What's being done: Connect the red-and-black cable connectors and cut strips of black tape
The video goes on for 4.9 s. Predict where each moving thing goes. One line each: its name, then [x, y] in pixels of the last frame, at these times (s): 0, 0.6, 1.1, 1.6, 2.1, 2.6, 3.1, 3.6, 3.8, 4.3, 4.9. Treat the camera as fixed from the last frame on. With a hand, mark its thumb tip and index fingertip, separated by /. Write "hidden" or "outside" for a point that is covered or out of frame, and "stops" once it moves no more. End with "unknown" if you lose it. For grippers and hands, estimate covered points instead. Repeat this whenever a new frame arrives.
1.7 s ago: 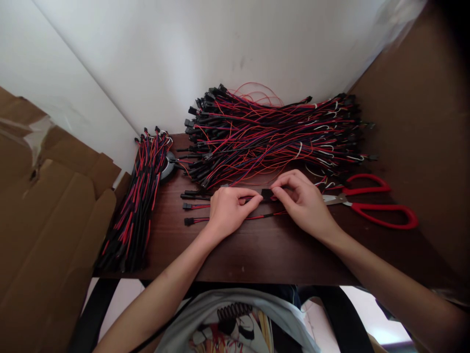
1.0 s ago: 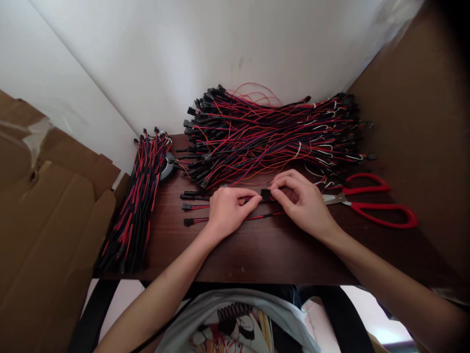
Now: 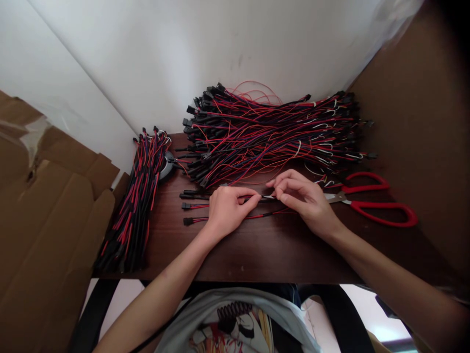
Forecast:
red-and-black cable with black tape: [266, 196] [265, 195] [265, 194] [262, 194] [261, 194] [260, 195] [259, 194] [257, 191] [260, 195] stops
right hand: [276, 193]/[277, 202] [284, 189]/[285, 198] [275, 188]/[277, 186] [268, 198]/[275, 189] [267, 196]/[268, 198] [268, 197]/[268, 201] [267, 198]/[267, 198] [273, 191]/[269, 192] [274, 192]/[270, 196] [272, 192]/[270, 194] [276, 193]/[268, 199]

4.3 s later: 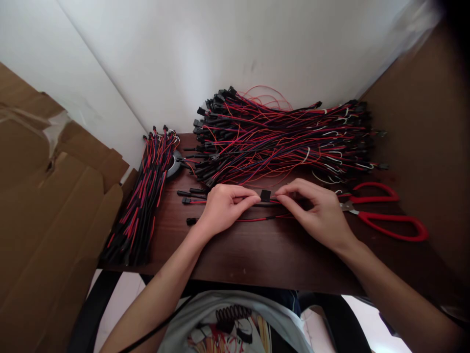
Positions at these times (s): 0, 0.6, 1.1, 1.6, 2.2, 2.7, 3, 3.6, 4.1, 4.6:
right hand: [278, 195]/[276, 198] [282, 197]/[274, 202] [272, 203]/[279, 208] [276, 200]/[276, 202] [271, 202]/[273, 205] [269, 201]/[270, 204] [270, 200]/[273, 209] [277, 193]/[276, 196] [277, 192]/[275, 196] [273, 197]/[273, 202]

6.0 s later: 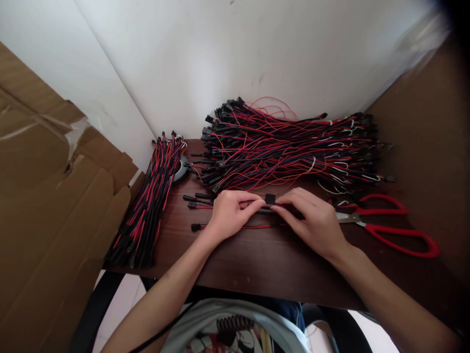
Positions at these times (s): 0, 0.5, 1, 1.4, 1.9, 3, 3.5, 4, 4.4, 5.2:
right hand: [275, 206]/[275, 208] [273, 207]/[276, 210] [273, 210]/[280, 215] [271, 208]/[279, 212] [271, 210]/[283, 215] [273, 211]/[283, 207] [275, 209]/[272, 206] [274, 210]/[271, 208] [278, 212]/[271, 211] [276, 212]/[275, 204]

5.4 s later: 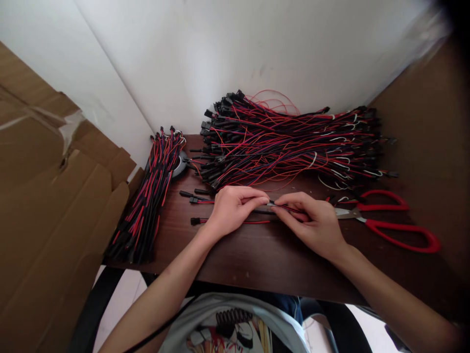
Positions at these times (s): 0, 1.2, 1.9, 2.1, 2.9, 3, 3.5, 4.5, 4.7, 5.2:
right hand: [275, 208]/[274, 206] [276, 209]/[272, 211] [274, 208]/[276, 206] [270, 206]/[273, 205] [269, 206]/[270, 209] [269, 206]/[271, 210] [272, 209]/[274, 212] [273, 212]/[272, 215] [274, 220]/[275, 225] [290, 210]/[291, 221]

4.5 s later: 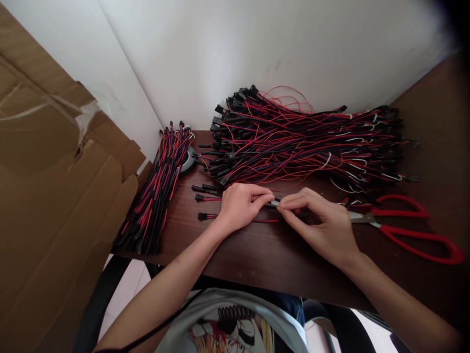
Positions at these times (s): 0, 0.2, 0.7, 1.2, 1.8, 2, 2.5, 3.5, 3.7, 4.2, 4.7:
right hand: [283, 210]/[283, 214] [283, 218]/[285, 224] [302, 209]/[302, 220] [287, 204]/[295, 213] [280, 205]/[278, 201] [281, 204]/[278, 203] [283, 199]/[281, 200] [281, 197]/[282, 201] [281, 198]/[282, 199] [287, 200]/[283, 205] [284, 199]/[280, 198]

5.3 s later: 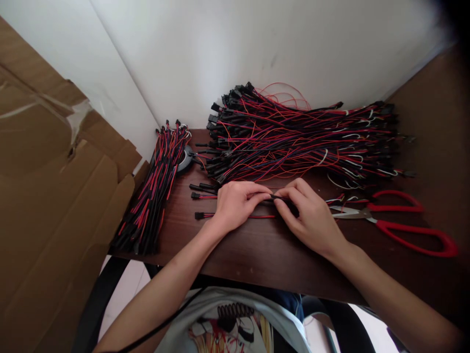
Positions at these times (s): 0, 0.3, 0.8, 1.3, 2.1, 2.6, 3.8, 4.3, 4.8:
left hand: [270, 194]/[273, 194] [269, 193]/[271, 195] [271, 193]/[271, 195] [272, 194]/[268, 195] [271, 197]/[271, 199] [267, 197]/[268, 198] [226, 200]/[233, 193] [219, 203]/[223, 197] [229, 214]/[223, 188]
right hand: [278, 200]/[274, 199] [276, 201]/[273, 194] [275, 198]/[273, 198] [278, 198]/[277, 204] [276, 200]/[274, 205] [278, 199]/[274, 198] [329, 207]/[320, 205] [307, 202]/[303, 203] [321, 204]/[309, 205]

